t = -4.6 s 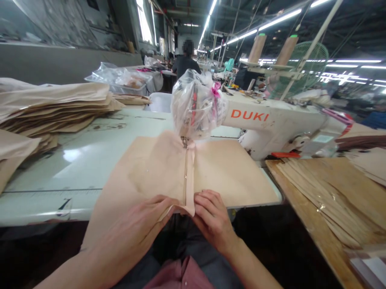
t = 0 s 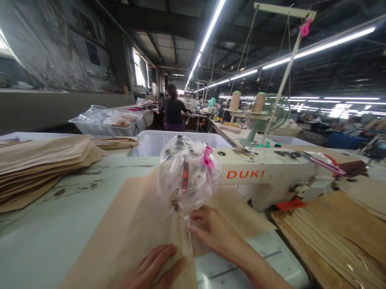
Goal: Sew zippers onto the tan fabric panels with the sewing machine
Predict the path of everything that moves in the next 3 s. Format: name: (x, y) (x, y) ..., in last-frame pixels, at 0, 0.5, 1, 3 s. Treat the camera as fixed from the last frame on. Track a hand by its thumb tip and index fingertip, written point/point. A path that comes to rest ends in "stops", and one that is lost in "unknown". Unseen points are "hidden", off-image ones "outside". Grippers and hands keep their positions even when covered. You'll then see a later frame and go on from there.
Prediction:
tan fabric panel with zipper: (171, 227) (170, 229) (175, 232) (179, 229)
right hand: (191, 232)/(185, 222) (182, 202)/(180, 195) (214, 258)/(204, 259) (187, 264)/(185, 268)

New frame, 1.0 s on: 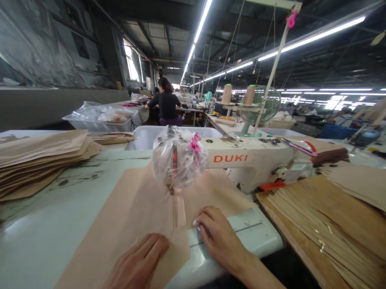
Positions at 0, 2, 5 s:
tan fabric panel with zipper: (169, 209) (172, 206) (163, 200)
left hand: (156, 262)/(170, 249) (164, 216)/(165, 221) unknown
right hand: (203, 228)/(194, 229) (180, 233)/(178, 236) (175, 212)/(171, 203)

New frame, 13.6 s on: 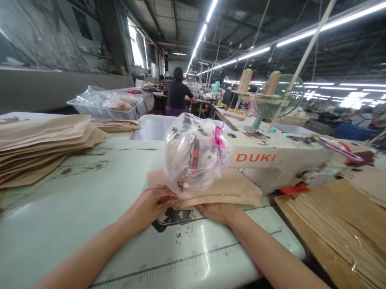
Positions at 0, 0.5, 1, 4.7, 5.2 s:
tan fabric panel with zipper: (211, 192) (210, 189) (209, 192) (205, 189) (220, 183)
left hand: (177, 200)/(178, 205) (177, 198)/(175, 208) (177, 223)/(181, 208) (176, 220)/(186, 197) (173, 215)/(189, 197)
right hand: (198, 203)/(190, 194) (199, 202)/(189, 197) (199, 212)/(203, 215) (318, 156)/(312, 159) (190, 197)/(181, 194)

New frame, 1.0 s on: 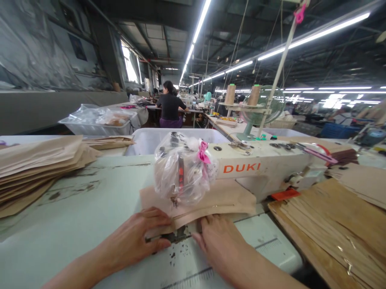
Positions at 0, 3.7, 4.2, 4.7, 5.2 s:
tan fabric panel with zipper: (202, 204) (198, 202) (213, 194) stops
left hand: (170, 241)/(175, 224) (169, 238)/(180, 212) (167, 233)/(182, 212) (167, 232)/(181, 208) (170, 232)/(183, 207)
right hand: (193, 227)/(197, 229) (292, 164)/(289, 166) (184, 212)/(175, 208) (182, 208)/(174, 201) (181, 206)/(175, 198)

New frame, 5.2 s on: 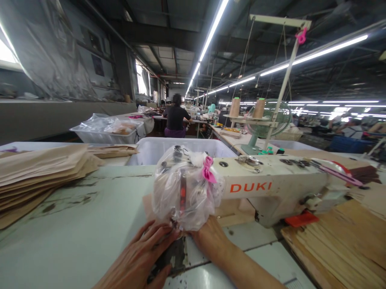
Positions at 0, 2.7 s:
tan fabric panel with zipper: (218, 213) outside
left hand: (167, 263)/(184, 232) outside
right hand: (181, 228)/(175, 218) outside

